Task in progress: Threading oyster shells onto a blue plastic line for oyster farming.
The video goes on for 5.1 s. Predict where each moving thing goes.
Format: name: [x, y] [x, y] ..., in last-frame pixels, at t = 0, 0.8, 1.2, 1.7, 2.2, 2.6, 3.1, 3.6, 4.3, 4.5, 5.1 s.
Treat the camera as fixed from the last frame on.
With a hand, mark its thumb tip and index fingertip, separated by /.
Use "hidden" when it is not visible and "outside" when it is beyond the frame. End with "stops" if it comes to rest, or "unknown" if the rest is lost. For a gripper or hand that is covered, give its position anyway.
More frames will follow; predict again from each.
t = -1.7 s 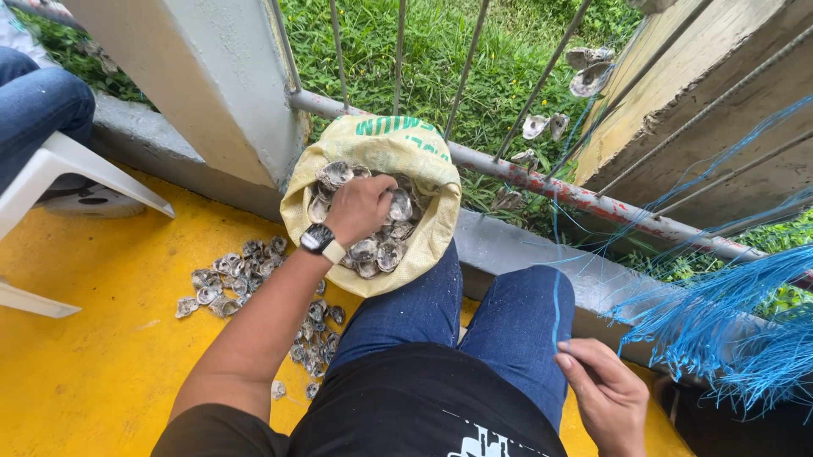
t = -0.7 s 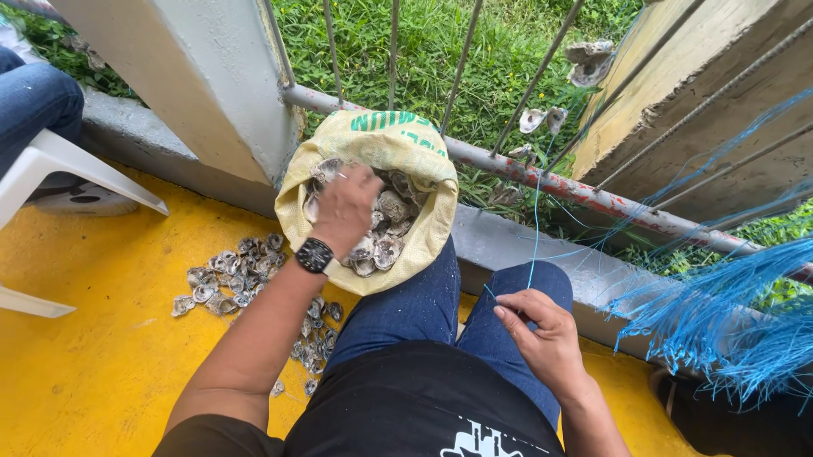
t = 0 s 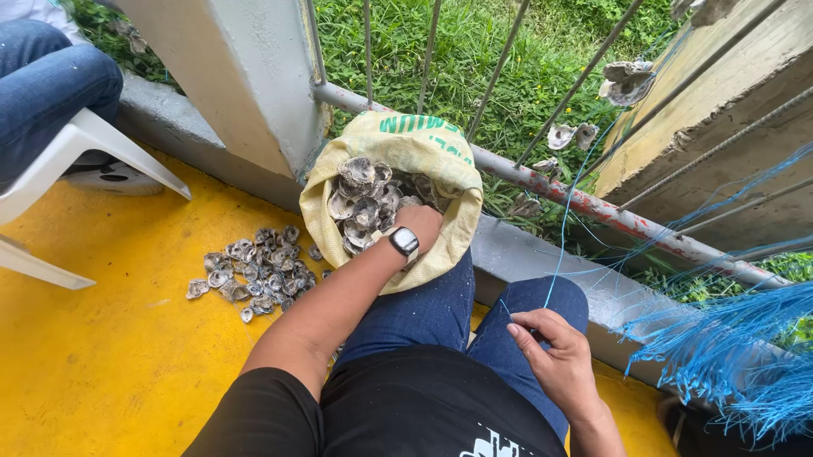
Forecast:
round oyster shell: hidden [427, 210] [477, 254] hidden hidden hidden hidden hidden hidden hidden hidden
left hand: [429, 225]/[430, 229] [420, 206]/[420, 209] [465, 249]/[470, 240] [391, 193]/[393, 190] [420, 220]/[416, 221] [400, 210]/[402, 205] [390, 215]/[391, 210] [423, 222]/[417, 221] [405, 190]/[408, 187] [391, 155]/[400, 148] [415, 145]/[415, 135]
right hand: [510, 331]/[512, 320] [514, 320]/[514, 312] [514, 309]/[516, 301] [519, 319]/[520, 312] [521, 326]/[523, 319] [512, 325]/[511, 318] [513, 326]/[512, 318] [510, 328]/[511, 321] [515, 332]/[516, 324] [517, 333]/[518, 326] [455, 241]/[484, 232]

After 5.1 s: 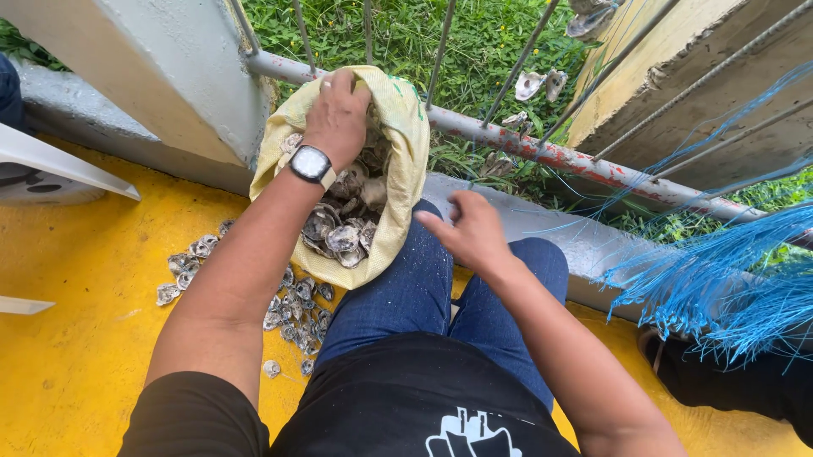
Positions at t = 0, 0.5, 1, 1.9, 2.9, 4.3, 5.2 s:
yellow woven sack of shells: [346, 175] [354, 179] [365, 177] [368, 161] [360, 160] [361, 165] [362, 168]
left hand: [365, 117]/[362, 105] [350, 108]/[362, 111] [357, 105]/[369, 105] [395, 171]/[383, 174] [378, 189]/[394, 192] [394, 159]/[400, 156] [411, 184]/[405, 181]
right hand: [421, 218]/[452, 202] [437, 209]/[437, 209] [475, 155]/[471, 166] [479, 144]/[476, 152] [478, 144]/[476, 150] [479, 153]/[479, 158] [502, 244]/[497, 232]

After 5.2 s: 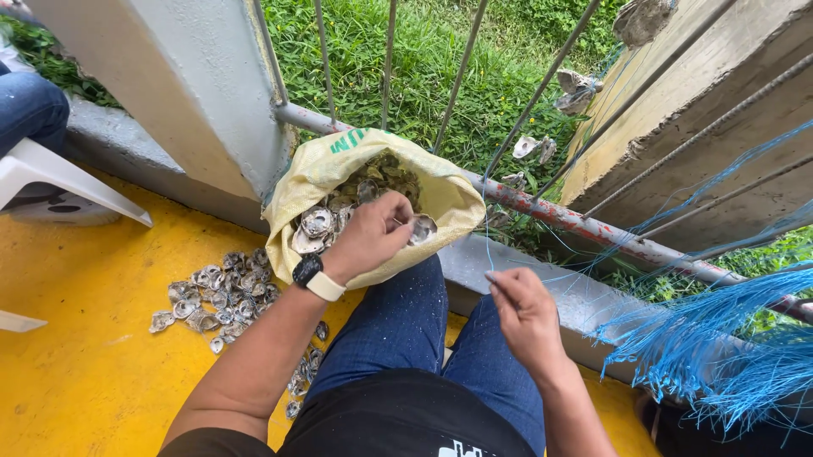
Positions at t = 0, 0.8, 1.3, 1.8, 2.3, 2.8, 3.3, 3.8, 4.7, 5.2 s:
single blue plastic line: [488, 235] [505, 250] [508, 257] [506, 255] [503, 254] [508, 253] [487, 237] [500, 235] [493, 238] [493, 238]
round oyster shell: [422, 230] [352, 219] hidden hidden hidden hidden hidden hidden hidden hidden
pale oyster shell: hidden hidden hidden [407, 224] [376, 228] hidden hidden hidden hidden hidden
oblong whitish oyster shell: hidden hidden hidden hidden hidden [408, 203] [417, 264] [427, 279] [354, 224] hidden
left hand: [411, 227]/[406, 224] [346, 224]/[348, 214] [386, 197]/[383, 202] [395, 224]/[396, 201] [364, 203]/[372, 200] [401, 203]/[403, 198] [416, 247]/[426, 240] [427, 260]/[439, 252] [354, 214]/[357, 207] [400, 190]/[402, 186]
right hand: [493, 286]/[489, 274] [500, 323]/[499, 313] [504, 328]/[504, 316] [500, 326]/[501, 316] [496, 325]/[498, 315] [505, 326]/[507, 317] [472, 290]/[472, 279] [459, 294]/[459, 282] [476, 291]/[480, 280] [479, 293]/[483, 283]

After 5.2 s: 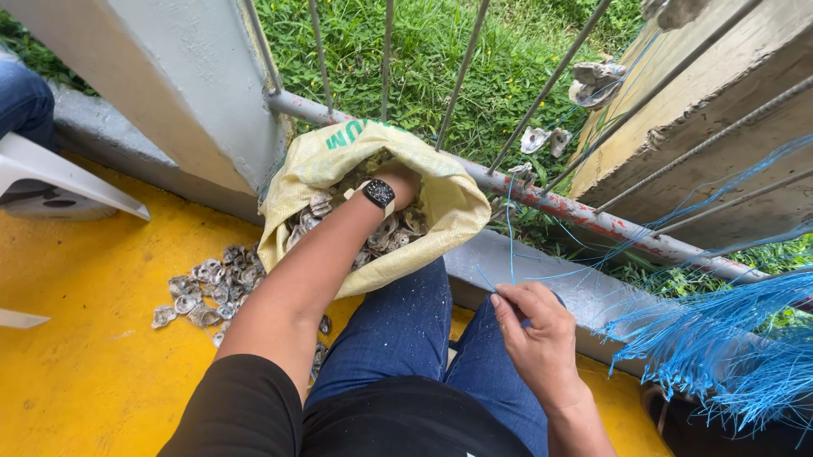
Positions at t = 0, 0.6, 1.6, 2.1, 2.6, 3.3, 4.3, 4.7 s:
single blue plastic line: [511, 239] [514, 243] [517, 250] [533, 258] [554, 256] [569, 267] [550, 253] [541, 253]
narrow oyster shell: hidden hidden hidden hidden [470, 258] [496, 294] hidden hidden
left hand: [408, 179]/[410, 175] [388, 180]/[389, 192] [395, 188]/[397, 186] [384, 192]/[380, 193] [460, 260]/[474, 232] [496, 282]/[513, 272] [383, 187]/[390, 180] [401, 174]/[407, 173]
right hand: [494, 299]/[498, 288] [496, 299]/[499, 288] [498, 300]/[500, 293] [501, 309]/[506, 301] [526, 311]/[530, 303] [545, 328]/[548, 318] [532, 319]/[535, 311] [526, 318]/[529, 309]

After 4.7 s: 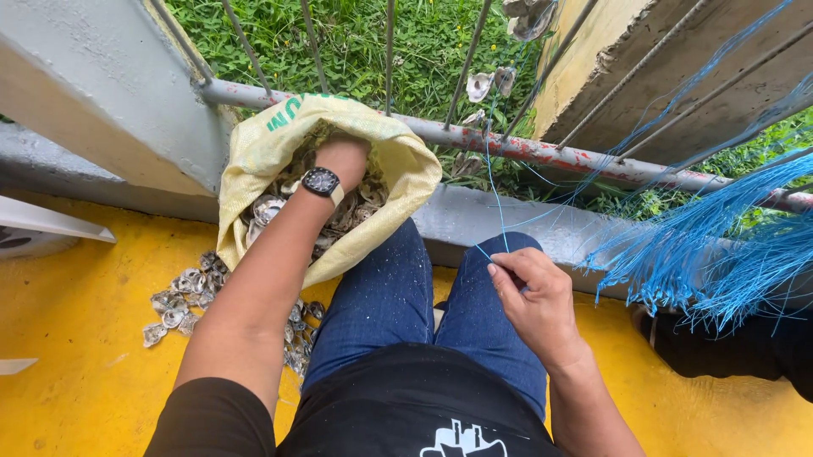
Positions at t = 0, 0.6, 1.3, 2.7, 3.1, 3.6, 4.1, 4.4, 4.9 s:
single blue plastic line: [497, 201] [494, 198] [494, 200] [453, 188] [455, 197] [474, 195] [472, 197] [471, 196] [462, 196]
long speckled oyster shell: hidden [374, 169] [459, 231] [471, 252] [468, 246] [464, 243] [465, 245] stops
left hand: [355, 150]/[361, 148] [364, 164]/[360, 165] [440, 235]/[448, 231] [450, 269]/[459, 254] [451, 267]/[455, 251] [446, 257]/[455, 248] [446, 260]/[455, 251] [452, 267]/[459, 256] [452, 269]/[457, 259]

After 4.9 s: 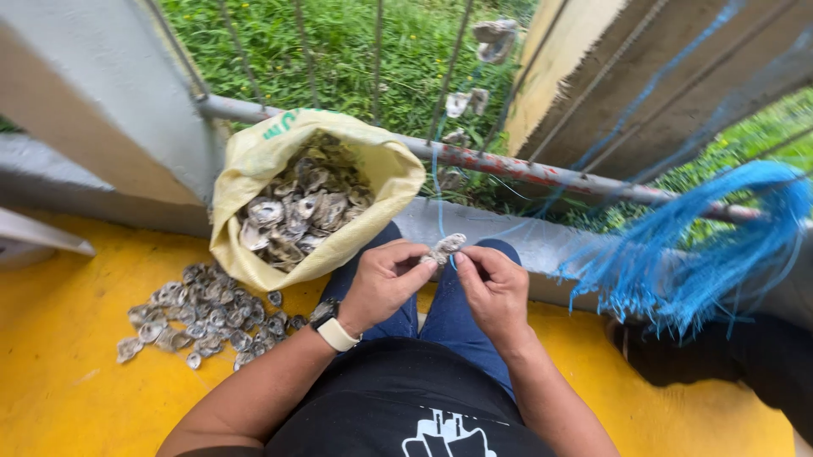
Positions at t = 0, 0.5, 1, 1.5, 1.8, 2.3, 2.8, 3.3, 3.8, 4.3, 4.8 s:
single blue plastic line: [438, 201] [438, 207] [440, 199] [440, 200] [437, 202] [441, 201] [439, 200] [446, 212] [433, 204] [430, 197] [430, 182]
long speckled oyster shell: [445, 249] [300, 179] hidden hidden hidden hidden hidden hidden hidden hidden hidden
small grey oyster shell: hidden hidden hidden hidden hidden hidden hidden hidden hidden [331, 177] [366, 223]
left hand: [430, 267]/[435, 258] [306, 205]/[299, 190] [345, 169]/[349, 172] [373, 166]/[373, 147] [362, 157]/[363, 143] [349, 173]/[349, 169] [334, 144]/[333, 137] [294, 137]/[292, 133] [315, 132]/[314, 132] [323, 168]/[331, 169] [368, 217]/[380, 201]
right hand: [459, 258]/[459, 252] [461, 255]/[461, 246] [459, 257]/[457, 245] [458, 255]/[455, 245] [457, 256]/[454, 246] [460, 259]/[456, 249] [456, 259]/[453, 249] [464, 267]/[461, 257] [453, 260]/[449, 251] [443, 251]/[440, 238] [406, 238]/[405, 228]

